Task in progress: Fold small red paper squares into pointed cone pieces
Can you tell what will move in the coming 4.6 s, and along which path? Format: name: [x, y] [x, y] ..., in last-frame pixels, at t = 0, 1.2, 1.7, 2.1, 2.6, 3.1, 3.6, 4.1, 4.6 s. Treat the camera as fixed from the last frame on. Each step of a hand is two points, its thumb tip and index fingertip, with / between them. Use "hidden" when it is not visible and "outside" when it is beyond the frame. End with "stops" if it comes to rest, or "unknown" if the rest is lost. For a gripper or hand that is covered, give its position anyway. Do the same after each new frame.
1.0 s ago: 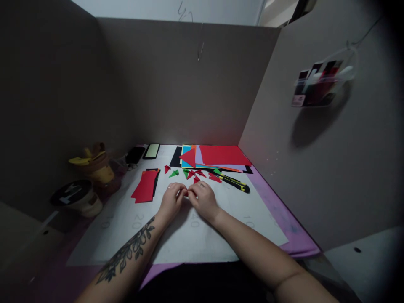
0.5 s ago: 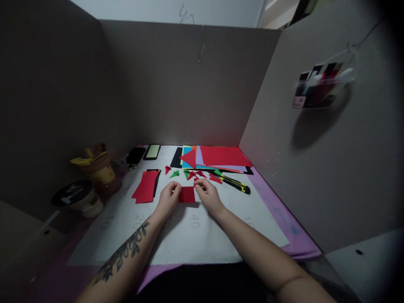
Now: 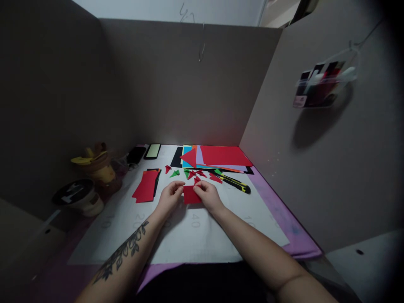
small red paper square: [192, 194] [193, 197] [191, 196] [189, 195] [190, 192] [192, 190] [194, 185] [191, 184] [186, 191]
left hand: [184, 187]/[185, 185] [186, 190]/[186, 193] [185, 189]/[186, 193] [187, 191]/[188, 194] [183, 187]/[184, 191] [183, 187]/[183, 190] [185, 192]/[187, 192] [183, 189]/[179, 187] [184, 191]/[177, 177]
right hand: [194, 187]/[195, 190] [195, 189]/[196, 192] [195, 189]/[195, 191] [193, 192]/[190, 191] [199, 185]/[198, 188] [196, 188]/[195, 188] [203, 188]/[197, 190] [197, 186]/[200, 176] [196, 189]/[194, 181]

